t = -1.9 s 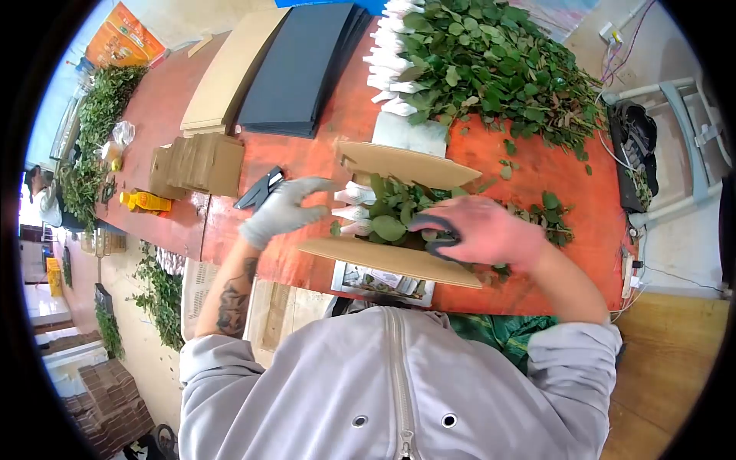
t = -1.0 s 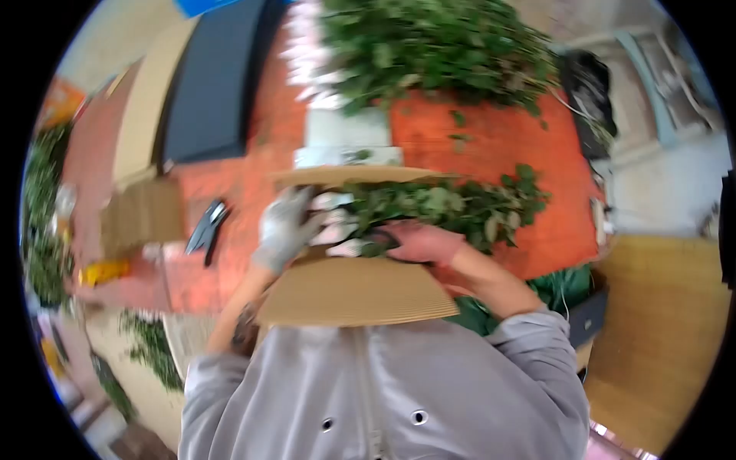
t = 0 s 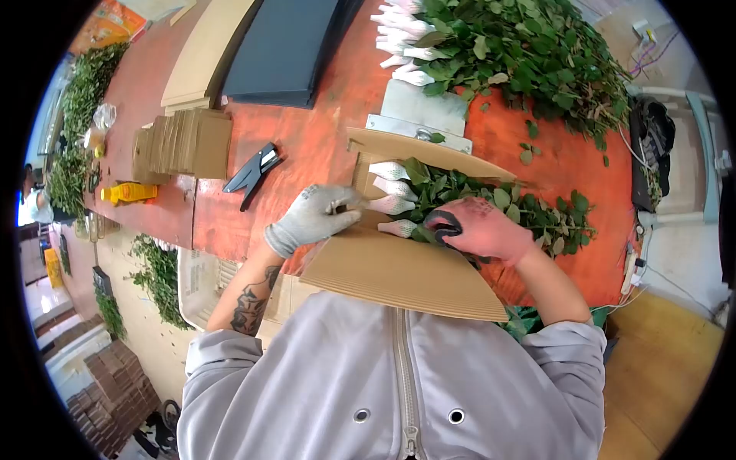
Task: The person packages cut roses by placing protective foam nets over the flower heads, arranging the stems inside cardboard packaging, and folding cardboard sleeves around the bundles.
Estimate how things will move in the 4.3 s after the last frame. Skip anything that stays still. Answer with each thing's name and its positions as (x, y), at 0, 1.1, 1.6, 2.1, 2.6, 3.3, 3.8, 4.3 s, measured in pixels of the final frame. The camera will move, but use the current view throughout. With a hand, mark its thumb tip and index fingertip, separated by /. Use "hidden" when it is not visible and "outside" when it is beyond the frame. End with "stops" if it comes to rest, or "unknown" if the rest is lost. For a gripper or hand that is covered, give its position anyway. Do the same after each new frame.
white foam net: (397, 229) (397, 229) (397, 229) (368, 221) (374, 223) (298, 131) stops
left hand: (356, 216)/(362, 206) (363, 210)/(370, 198) (357, 202)/(359, 196) (342, 216)/(346, 211) (356, 220)/(351, 212) (357, 215)/(360, 210) (360, 227)/(360, 227) (359, 228)/(362, 227)
right hand: (444, 241)/(435, 226) (426, 237)/(422, 226) (407, 233)/(408, 220) (401, 227)/(401, 217) (403, 230)/(402, 219) (403, 233)/(403, 218) (406, 221)/(403, 202) (402, 220)/(390, 197)

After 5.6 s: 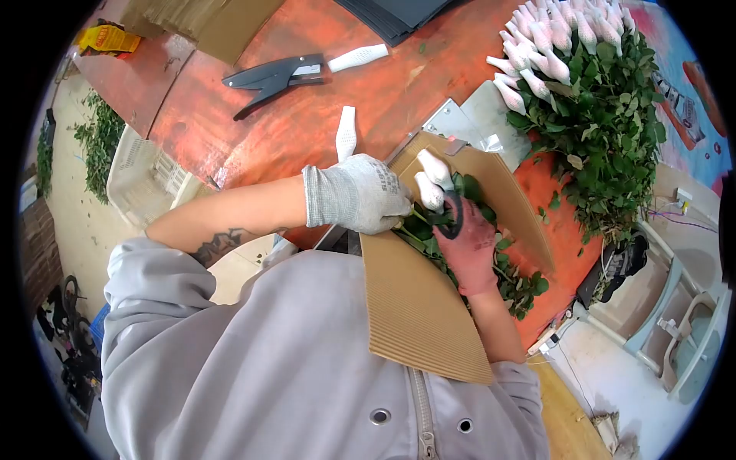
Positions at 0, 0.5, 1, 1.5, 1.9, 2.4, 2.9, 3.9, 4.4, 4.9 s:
bunch of pink roses: (471, 224) (477, 235) (475, 238) (480, 235) (481, 236) (484, 235) (488, 238) (488, 240) (485, 245) (494, 241)
white foam net: (429, 191) (412, 184) (415, 187) (415, 189) (289, 133) stops
white foam net: (435, 168) (435, 168) (435, 168) (435, 168) (435, 168) (435, 168) (435, 168) (427, 175) (371, 166) (311, 159)
left hand: (391, 219)/(397, 210) (391, 216)/(397, 208) (365, 155)/(373, 144) (383, 170)/(382, 167) (363, 185)/(383, 184) (381, 215)/(386, 211) (397, 211)/(400, 204) (403, 161)/(403, 157) (374, 170)/(388, 164) (406, 226)/(419, 206)
right hand: (439, 222)/(453, 194) (424, 220)/(435, 194) (425, 219)/(441, 193) (426, 220)/(438, 196) (427, 221)/(435, 195) (430, 217)/(435, 192) (438, 220)/(448, 193) (443, 204)/(451, 180) stops

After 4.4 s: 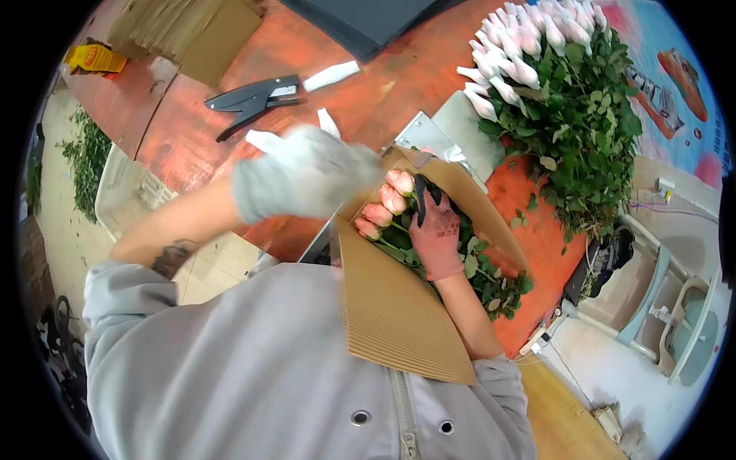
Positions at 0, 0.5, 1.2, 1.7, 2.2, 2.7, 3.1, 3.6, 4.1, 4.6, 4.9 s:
bunch of pink roses: (466, 251) (473, 246) (444, 256) stops
white foam net: (347, 181) (291, 177) stops
white foam net: hidden hidden hidden (671, 85) hidden (426, 227) (410, 185) (405, 174) (405, 172) (397, 161) (361, 73)
single pink rose: hidden hidden (615, 86) (672, 130) hidden (494, 262) (475, 240) stops
left hand: (348, 185)/(361, 179) (382, 236)/(394, 217) (403, 222)/(413, 191) (404, 224)/(413, 193) (398, 222)/(403, 197) (377, 233)/(395, 202) (367, 240)/(394, 209) (388, 196)/(402, 174) (389, 167)/(407, 156) (374, 152)/(371, 143) (343, 178)/(347, 159)
right hand: (418, 215)/(424, 188) (417, 214)/(422, 189) (609, 76)/(608, 73) (675, 123)/(673, 114) unknown

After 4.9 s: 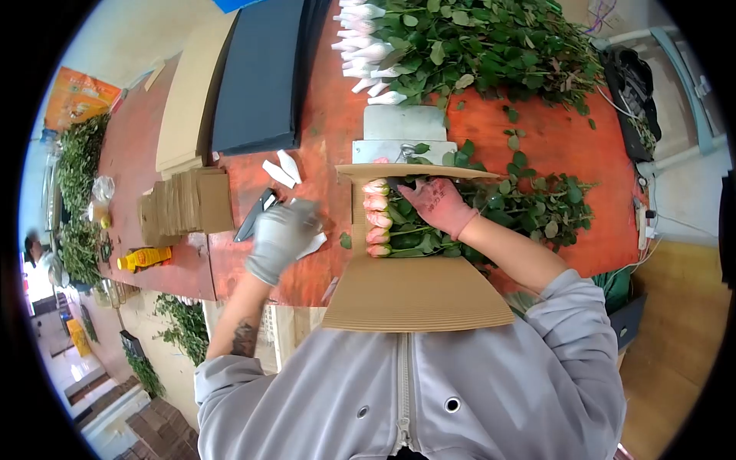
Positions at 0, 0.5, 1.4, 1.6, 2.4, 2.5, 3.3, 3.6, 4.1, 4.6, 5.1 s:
corrugated cardboard sheet: (193, 86) (193, 86) (177, 94) (176, 92) (239, 98) (241, 99) (205, 74) (217, 120) (237, 159) (324, 110) (439, 127)
corrugated cardboard sheet: hidden hidden hidden hidden hidden hidden (253, 112) (286, 100) stops
left hand: (316, 225)/(312, 213) (388, 247)/(384, 206) (214, 131)/(189, 125) (189, 127)/(190, 124) (209, 169)/(189, 164) (213, 177)/(205, 174) (223, 176)/(219, 170) (206, 220)/(203, 199) (237, 241)/(243, 205) (238, 256)/(230, 220) (366, 226)/(359, 240)
right hand: (418, 195)/(401, 183) (415, 201)/(404, 187) (473, 238)/(471, 211) (474, 232)/(471, 203) (283, 167)/(293, 144) (271, 165)/(279, 145) (231, 92)/(213, 78) (264, 202)/(245, 188) (287, 278)/(245, 243) (499, 204)/(479, 150) (484, 233)/(489, 212)

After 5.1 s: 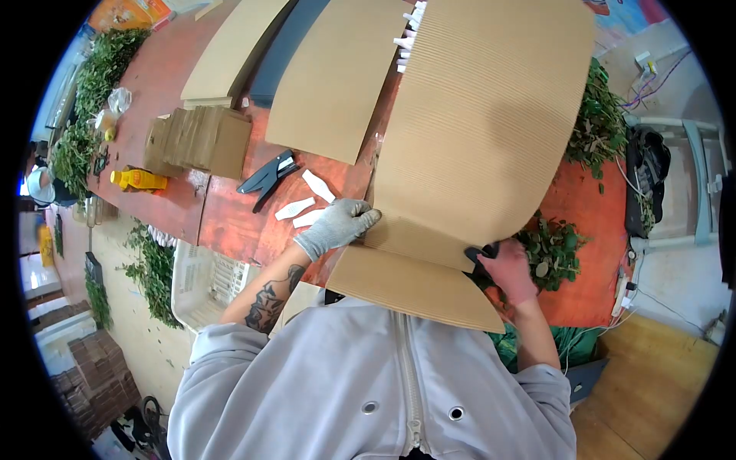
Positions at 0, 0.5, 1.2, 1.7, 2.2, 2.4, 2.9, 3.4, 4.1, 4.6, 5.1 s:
corrugated cardboard sheet: (477, 144) (450, 158) (452, 163) (455, 156) (448, 157) (443, 157) (450, 155) (451, 156) (447, 153) (434, 154) (433, 155)
small folded cardboard piece: hidden hidden hidden (205, 139) (190, 153) (389, 200) (392, 204) (417, 223) (401, 212) stops
left hand: (380, 213)/(368, 225) (364, 220)/(358, 224) (279, 175)/(270, 151) (215, 167)/(204, 143) (210, 175)/(206, 168) (357, 209)/(355, 200) (362, 206)/(359, 205) (370, 208)/(361, 216) (376, 197)/(356, 197) (375, 194)/(370, 195) (375, 198)/(363, 200)
right hand: (486, 253)/(495, 235) (408, 240)/(398, 219) (400, 249)/(392, 219) (400, 248)/(395, 219) (392, 248)/(389, 213) (395, 250)/(392, 205) (409, 214)/(415, 192) (431, 211)/(423, 210) (415, 206)/(431, 202) (416, 207)/(421, 216) (414, 208)/(422, 215)

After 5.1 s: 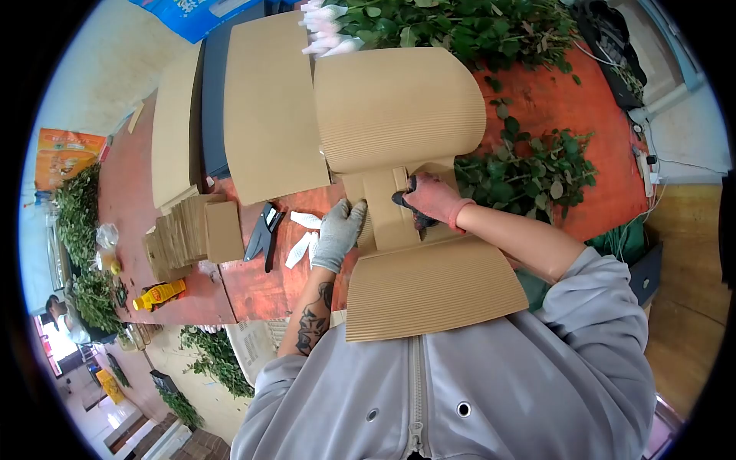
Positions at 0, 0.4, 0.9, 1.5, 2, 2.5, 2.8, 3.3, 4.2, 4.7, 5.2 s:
corrugated cardboard sheet: (432, 291) (432, 291) (432, 291) (432, 291) (432, 291) (432, 291) (432, 291) (432, 291) (433, 260) (438, 273) (421, 251)
corrugated cardboard sheet: (397, 136) (397, 135) (396, 134) (402, 133) (402, 147) (401, 144) (396, 140) (399, 153) (401, 156) (399, 148) (392, 137)
small folded cardboard piece: (391, 209) (389, 208) (386, 209) (385, 210) (384, 211) (383, 211) (383, 211) (383, 201) (383, 201) (383, 201) (384, 192)
left hand: (362, 205)/(354, 212) (384, 218)/(352, 213) (378, 215)/(350, 214) (343, 205)/(321, 193) (374, 156)/(354, 162) (321, 108)/(342, 116) (347, 124)/(349, 141) (342, 179)/(349, 162) (404, 280)/(406, 256) (418, 281)/(405, 252) (400, 222)/(402, 200)
right hand: (401, 197)/(413, 199) (397, 198)/(411, 203) (395, 200)/(412, 196) (401, 238)/(386, 199) (404, 238)/(385, 200) (403, 236)/(384, 200) (404, 235)/(384, 199) (411, 244)/(389, 204) (385, 134)/(393, 131) (376, 61)/(373, 44) outside

